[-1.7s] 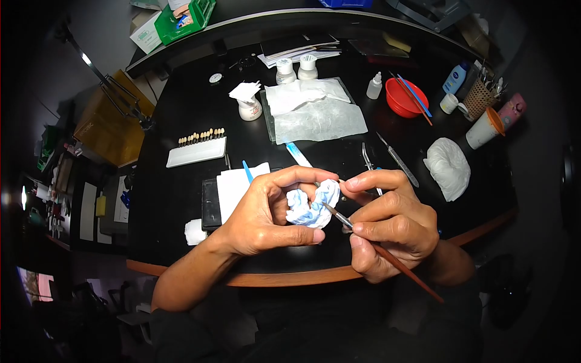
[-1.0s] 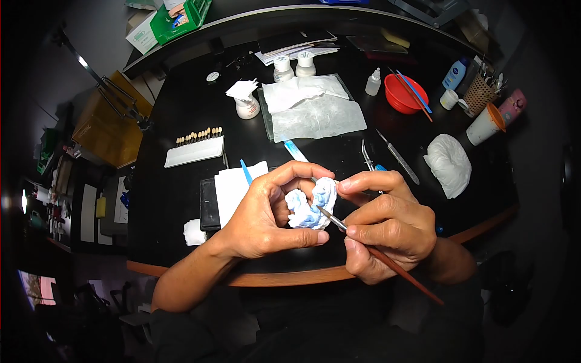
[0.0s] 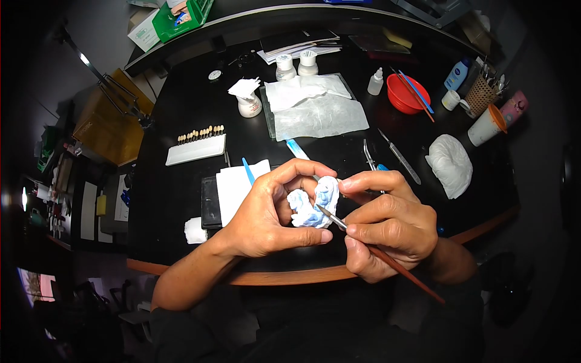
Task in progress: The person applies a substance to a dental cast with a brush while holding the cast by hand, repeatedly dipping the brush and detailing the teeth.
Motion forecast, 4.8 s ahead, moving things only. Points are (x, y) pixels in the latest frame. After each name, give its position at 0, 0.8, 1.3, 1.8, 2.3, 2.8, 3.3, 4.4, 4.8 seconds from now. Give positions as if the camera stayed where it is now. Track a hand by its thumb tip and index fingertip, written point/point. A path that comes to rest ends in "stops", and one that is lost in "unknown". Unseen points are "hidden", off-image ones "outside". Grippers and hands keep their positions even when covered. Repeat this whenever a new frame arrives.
left hand: (330, 238)/(332, 174) (322, 241)/(328, 177) (323, 242)/(329, 177) (324, 244)/(330, 178) (323, 247)/(332, 178) (326, 245)/(335, 178) (329, 245)/(336, 178) (329, 251)/(333, 181) (331, 246)/(338, 179)
right hand: (348, 232)/(353, 232) (349, 235)/(346, 229) (346, 234)/(351, 236) (347, 234)/(352, 236) (349, 240)/(354, 240) (353, 240)/(356, 240) (353, 241)/(352, 240) (346, 243)/(350, 243) (344, 244)/(349, 243)

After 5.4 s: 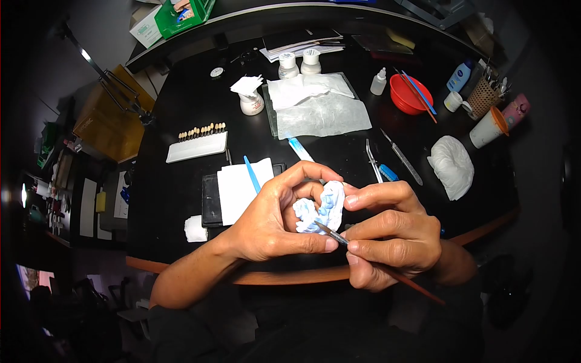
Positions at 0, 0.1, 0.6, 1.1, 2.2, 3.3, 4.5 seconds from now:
white and blue dental cast: (320, 210) (320, 209) (304, 187) (289, 162) (316, 202) (301, 205) (302, 214)
fine brush with reddish-brown wooden handle: (380, 264) (380, 264) (418, 187) (406, 180) (396, 247) (393, 252) (390, 252)
left hand: (332, 246)/(341, 178) (332, 246)/(340, 178) (320, 223)/(318, 158) (297, 189)/(303, 139) (341, 231)/(327, 167) (334, 215)/(303, 190) (328, 213)/(299, 195)
right hand: (346, 245)/(352, 244) (346, 245)/(352, 243) (396, 162)/(399, 154) (384, 151)/(390, 141) (367, 234)/(372, 224) (358, 234)/(365, 229) (353, 234)/(359, 232)

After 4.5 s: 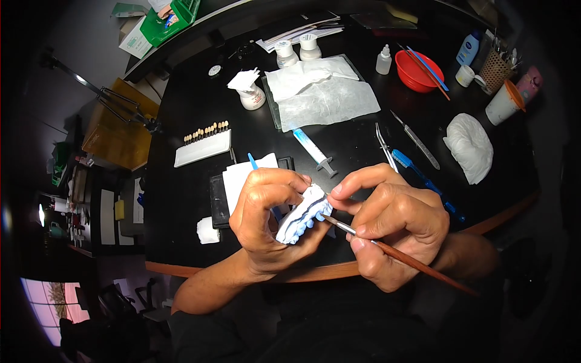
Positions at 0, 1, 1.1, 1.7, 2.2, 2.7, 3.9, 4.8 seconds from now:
fine brush with reddish-brown wooden handle: (399, 255) (398, 258) (398, 258) (398, 259) (398, 260) (401, 246) (386, 210) (383, 213)
left hand: (334, 210)/(297, 196) (335, 209)/(298, 195) (335, 208)/(298, 196) (335, 208)/(298, 196) (332, 208)/(298, 197) (328, 206)/(299, 190) (313, 210)/(292, 184) (310, 209)/(289, 191)
right hand: (359, 235)/(364, 234) (353, 241)/(364, 238) (353, 240)/(363, 239) (356, 239)/(364, 239) (355, 240)/(361, 238) (353, 227)/(366, 227) (352, 199)/(352, 193) (356, 206)/(352, 198)

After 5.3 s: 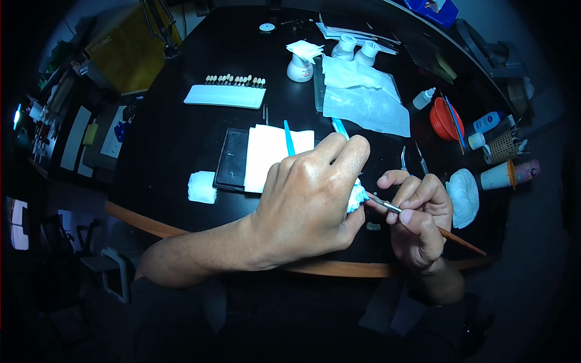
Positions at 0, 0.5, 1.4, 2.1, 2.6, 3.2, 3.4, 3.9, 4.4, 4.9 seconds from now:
white and blue dental cast: (356, 197) (358, 201) (358, 207) (358, 208) (358, 209) (358, 207) (359, 206) (355, 195) (354, 193) (357, 200)
fine brush with reddish-brown wooden handle: (428, 224) (430, 245) (427, 248) (425, 249) (424, 249) (424, 249) (423, 249) (417, 248) (413, 250) (423, 247)
left hand: (352, 200)/(348, 176) (359, 203)/(365, 174) (358, 200)/(365, 176) (359, 201)/(363, 177) (360, 201)/(364, 177) (359, 199)/(359, 177) (360, 199)/(358, 178) (357, 200)/(353, 171) (357, 198)/(351, 173) (361, 196)/(364, 174)
right hand: (406, 211)/(407, 204) (402, 228)/(411, 221) (397, 230)/(407, 225) (392, 231)/(404, 227) (394, 230)/(404, 227) (394, 230)/(404, 229) (395, 230)/(402, 230) (390, 224)/(400, 224) (382, 224)/(395, 225) (391, 229)/(405, 228)

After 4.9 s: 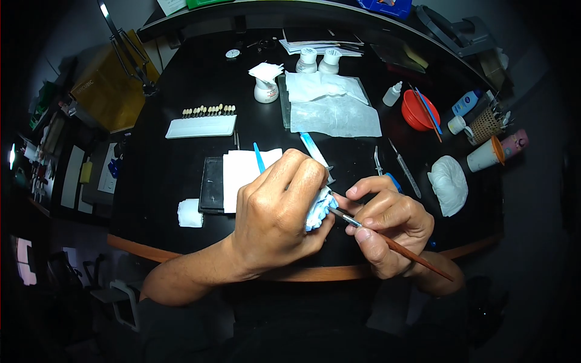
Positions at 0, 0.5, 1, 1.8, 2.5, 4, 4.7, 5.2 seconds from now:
white and blue dental cast: (320, 208) (316, 207) (316, 205) (351, 185) (347, 190) (332, 203) stops
fine brush with reddish-brown wooden handle: (390, 243) (398, 221) (402, 227) (399, 220) (401, 200) (409, 196) (414, 195) (410, 206)
left hand: (326, 203)/(319, 183) (322, 208)/(321, 187) (327, 204)/(318, 184) (334, 187)/(325, 167) (354, 220)/(335, 171) (351, 222)/(333, 183) stops
right hand: (355, 230)/(368, 227) (360, 221)/(370, 211) (368, 220)/(380, 211) (349, 215)/(377, 183) (377, 193)/(375, 163) (383, 191)/(384, 187) (389, 189)/(389, 184) (381, 203)/(384, 198)

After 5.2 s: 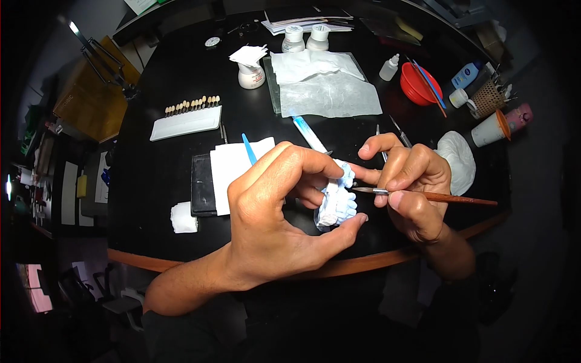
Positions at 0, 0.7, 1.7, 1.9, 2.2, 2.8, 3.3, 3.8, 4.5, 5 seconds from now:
white and blue dental cast: (337, 197) (341, 183) (339, 183) (339, 184) (338, 185) (337, 186) (336, 184) (337, 183) (337, 187) (340, 188)
fine brush with reddish-brown wooden handle: (424, 196) (431, 201) (426, 203) (426, 204) (426, 205) (429, 206) (428, 210) (424, 227) (418, 235) (417, 235)
left hand: (356, 218)/(332, 174) (345, 215)/(331, 171) (347, 212)/(333, 172) (346, 212)/(333, 173) (346, 211)/(335, 173) (345, 211)/(333, 170) (342, 210)/(334, 151) (337, 214)/(331, 148) (343, 212)/(330, 147) (346, 213)/(330, 150)
right hand: (391, 193)/(394, 188) (391, 199)/(397, 196) (386, 205)/(392, 200) (386, 205)/(392, 200) (387, 206)/(394, 202) (391, 205)/(398, 203) (394, 205)/(398, 202) (387, 214)/(391, 211) (379, 218)/(386, 216) (376, 214)/(387, 212)

